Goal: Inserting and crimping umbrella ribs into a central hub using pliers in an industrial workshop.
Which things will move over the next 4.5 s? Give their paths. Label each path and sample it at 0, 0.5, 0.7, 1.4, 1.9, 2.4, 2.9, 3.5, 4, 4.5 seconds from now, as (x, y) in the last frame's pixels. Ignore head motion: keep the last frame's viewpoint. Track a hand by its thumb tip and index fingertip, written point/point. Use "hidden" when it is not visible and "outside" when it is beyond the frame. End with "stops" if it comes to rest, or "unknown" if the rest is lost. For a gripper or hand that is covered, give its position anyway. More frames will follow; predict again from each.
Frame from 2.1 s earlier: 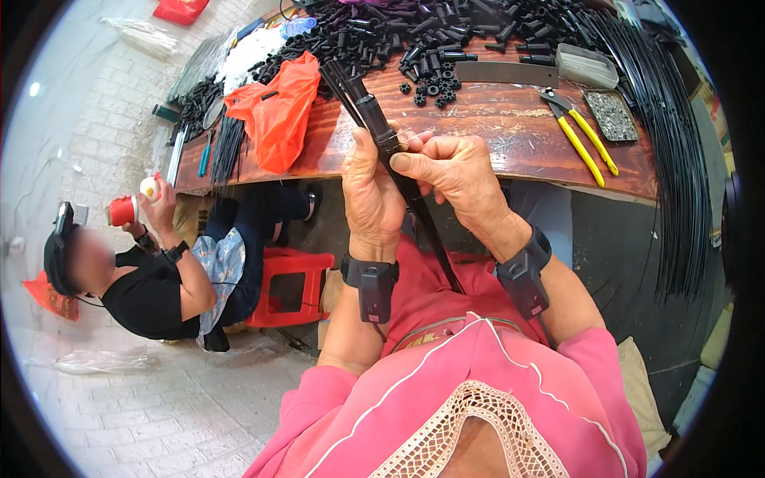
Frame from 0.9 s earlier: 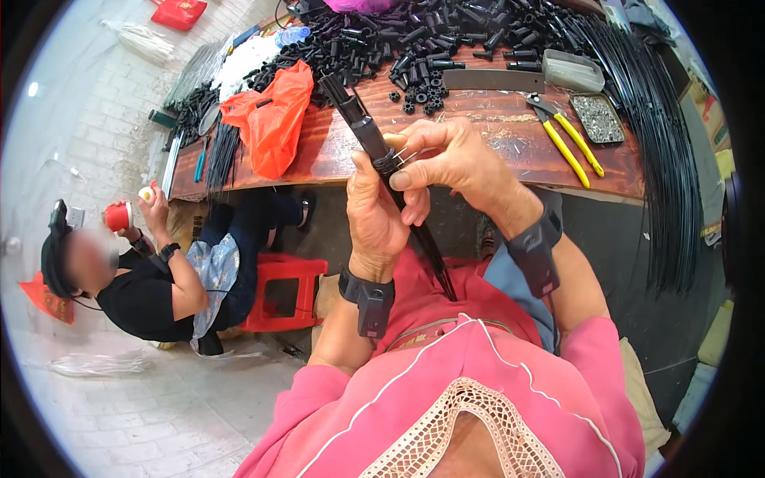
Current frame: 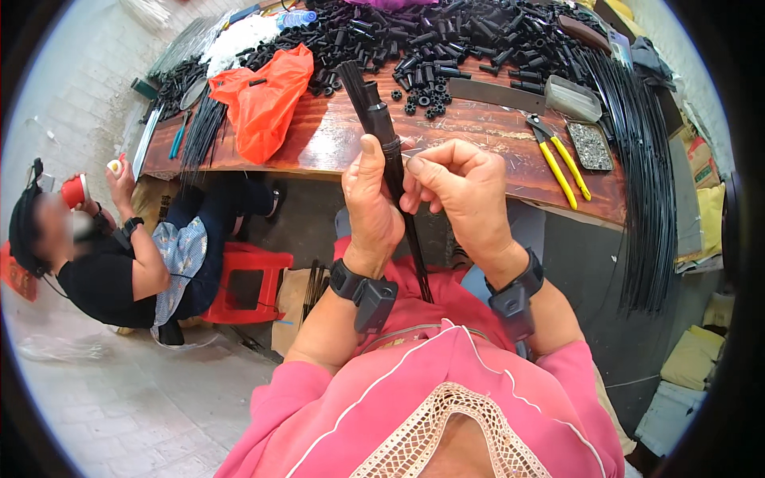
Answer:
bundle of black umbrella ribs: (393, 173) (409, 177) (397, 180) (376, 188) (407, 170) (410, 178) (427, 183) (428, 186) stops
yellow-handled pliers: (555, 153) (555, 153) (555, 153) (526, 176) (467, 175) (473, 175) (499, 188) (498, 225) (499, 203) (494, 203)
left hand: (353, 139)/(407, 139) (367, 142)/(418, 167) (349, 145)/(402, 166) (328, 148)/(396, 152) (360, 121)/(436, 137) (362, 135)/(436, 146) (464, 189)/(454, 157) (461, 202)/(459, 155) (379, 135)/(474, 176) (380, 137)/(464, 180)
right hand: (413, 164)/(414, 168) (426, 169)/(427, 180) (480, 169)/(489, 162) (521, 210)/(534, 169) (477, 198)/(468, 153) (482, 182)/(475, 152) (503, 225)/(501, 185) (505, 271)/(490, 261) (506, 244)/(521, 239) (511, 225)/(522, 218)

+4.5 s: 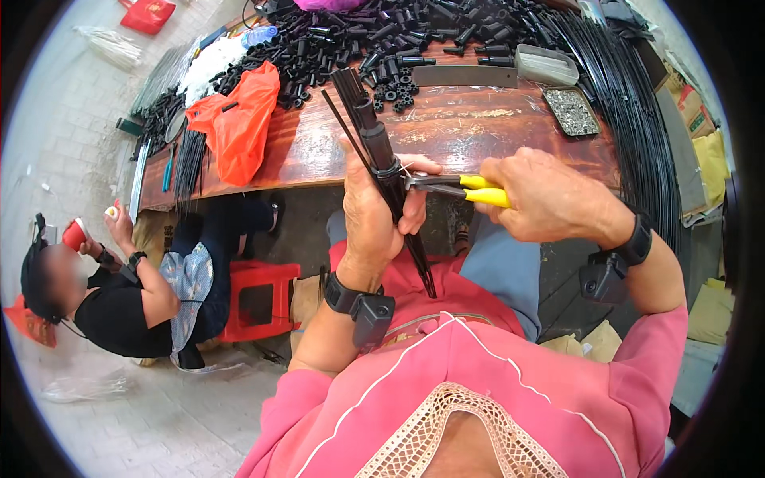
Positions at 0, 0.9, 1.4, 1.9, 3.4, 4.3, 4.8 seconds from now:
bundle of black umbrella ribs: (391, 186) (369, 180) (366, 185) (365, 184) (387, 189) (392, 188) (386, 180)
yellow-handled pliers: (469, 189) (433, 162) (428, 164) (429, 167) (465, 170) (473, 199) (455, 174)
left hand: (337, 144)/(434, 170) (323, 149)/(376, 121) (325, 153)/(384, 134) (321, 156)/(385, 139) (423, 191)/(419, 149) (419, 195)/(434, 156) (331, 144)/(420, 142)
right hand: (492, 209)/(504, 199) (465, 178)/(451, 132) (458, 177)/(438, 120) (454, 167)/(450, 133) (514, 187)/(486, 142) (534, 243)/(521, 222) (485, 207)/(467, 141)

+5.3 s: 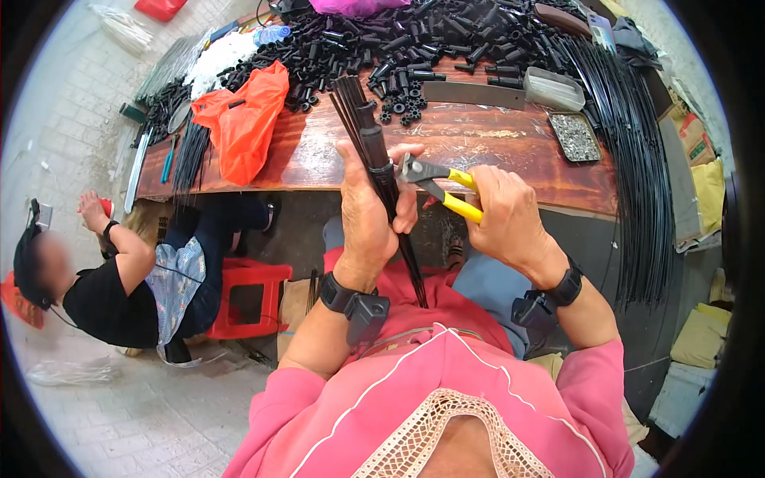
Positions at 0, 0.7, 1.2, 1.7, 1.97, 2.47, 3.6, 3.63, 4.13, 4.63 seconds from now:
yellow-handled pliers: (452, 189) (556, 111) (579, 103) (587, 107) (517, 112) (480, 131) (465, 141) (466, 141) (468, 149) (455, 144)
small metal crimp sleeve: hidden hidden hidden (553, 121) (462, 138) (410, 173) hidden hidden (402, 161) (401, 166)
left hand: (336, 150)/(417, 149) (344, 143)/(420, 151) (350, 141)/(425, 154) (337, 144)/(418, 147) (358, 151)/(414, 139) (407, 177)/(408, 154) (343, 149)/(409, 135) stops
right hand: (473, 202)/(471, 173) (572, 132)/(570, 122) (577, 131)/(574, 122) (558, 122)/(552, 109) (470, 138)/(470, 117) (423, 171)/(425, 141) (415, 165)/(415, 136) (415, 166)/(415, 137) (416, 167)/(418, 142) (419, 178)/(416, 146)

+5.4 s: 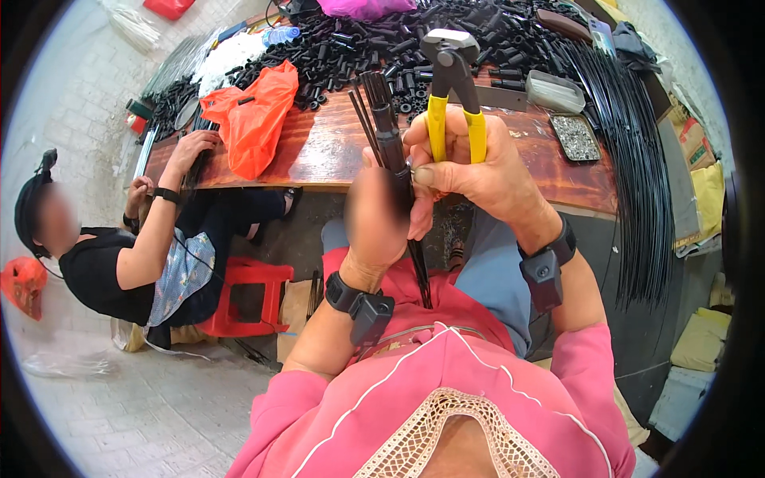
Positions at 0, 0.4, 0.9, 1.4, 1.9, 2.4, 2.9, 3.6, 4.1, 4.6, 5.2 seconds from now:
bundle of black umbrella ribs: (400, 189) (381, 190) (379, 192) (384, 190) (375, 194) (381, 192) (370, 190) (313, 206) (158, 208) (208, 235) (514, 208)
yellow-handled pliers: (455, 115) (468, 119) (452, 185) (453, 173) (442, 178) (453, 166) (432, 171) (509, 146) stops
left hand: (353, 153)/(418, 142) (329, 152)/(402, 130) (326, 154)/(418, 152) (332, 150)/(419, 146) (323, 154)/(413, 145) (327, 149)/(419, 144) (319, 142)/(404, 134) (231, 139)/(313, 123) (97, 157)/(132, 143) (67, 204)/(62, 188) (388, 265)/(391, 280)
right hand: (420, 175)/(410, 145) (428, 155)/(429, 154) (479, 199)/(481, 181) (493, 185)/(477, 143) (469, 184)/(472, 164) (491, 173)/(497, 149) (462, 180)/(474, 158) (455, 305)/(454, 306) (610, 139)/(604, 121) (413, 292)/(399, 274) (457, 221)/(453, 219)

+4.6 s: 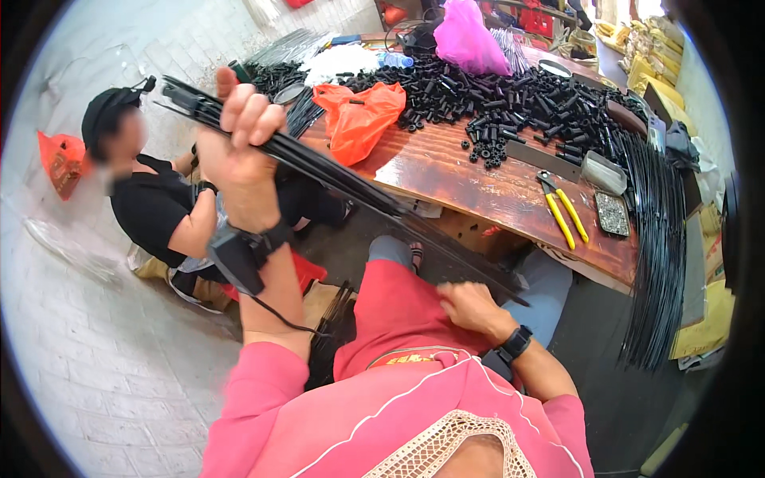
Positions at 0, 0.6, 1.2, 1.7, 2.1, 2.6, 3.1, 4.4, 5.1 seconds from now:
bundle of black umbrella ribs: (329, 173) (554, 241) (480, 207) (496, 189) (491, 186) (484, 191) stops
left hand: (214, 86)/(230, 67) (438, 272)/(434, 288) (498, 155)/(493, 129) (503, 145)/(514, 138) (495, 110)/(503, 128) (480, 113)/(507, 128) (472, 108)/(493, 125) (473, 111)/(477, 114) (472, 115)/(483, 118)
right hand: (444, 312)/(437, 293) (513, 237)/(508, 239) (479, 258)/(482, 247) (506, 136)/(508, 137) (506, 120)/(507, 126) (517, 136)/(506, 132) (514, 129)/(504, 119) (479, 144)/(486, 141) (486, 131)/(480, 145)

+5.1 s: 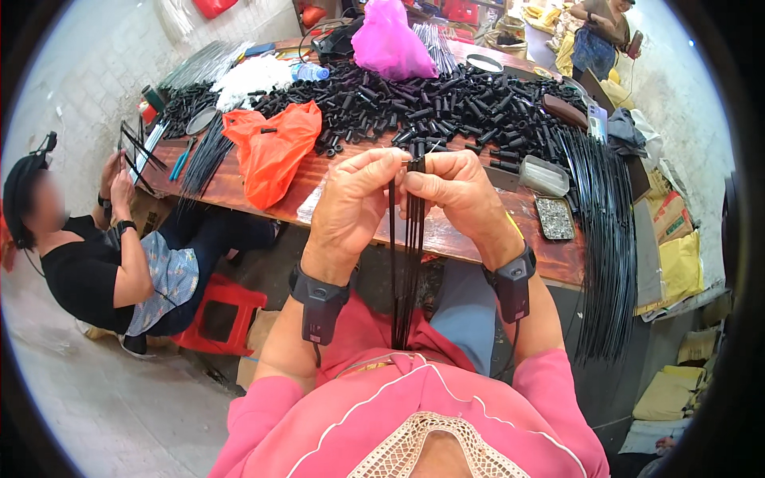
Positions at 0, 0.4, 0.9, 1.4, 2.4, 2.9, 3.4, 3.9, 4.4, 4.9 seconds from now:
bundle of black umbrella ribs: (408, 249) (413, 244) (413, 244) (410, 243) (423, 244) (460, 239) (463, 238) (432, 250) (417, 252) (419, 252)
black plastic notched hub ring: hidden hidden hidden hidden hidden hidden hidden (388, 129) (411, 146) (426, 147)
left hand: (392, 154)/(406, 154) (400, 157)/(397, 152) (398, 153)/(402, 157) (397, 152)/(401, 150) (417, 153)/(424, 148) (402, 190)/(400, 181) (413, 189)/(409, 179) (369, 127)/(385, 119) (400, 132)/(420, 128) (412, 136)/(418, 134)
right hand: (410, 173)/(403, 187) (405, 177)/(419, 200) (410, 175)/(410, 194) (406, 178)/(406, 191) (427, 171)/(421, 179) (497, 171)/(486, 176) (492, 173)/(482, 176) (441, 191)/(430, 193) (418, 184)/(415, 192) (418, 181)/(415, 189)

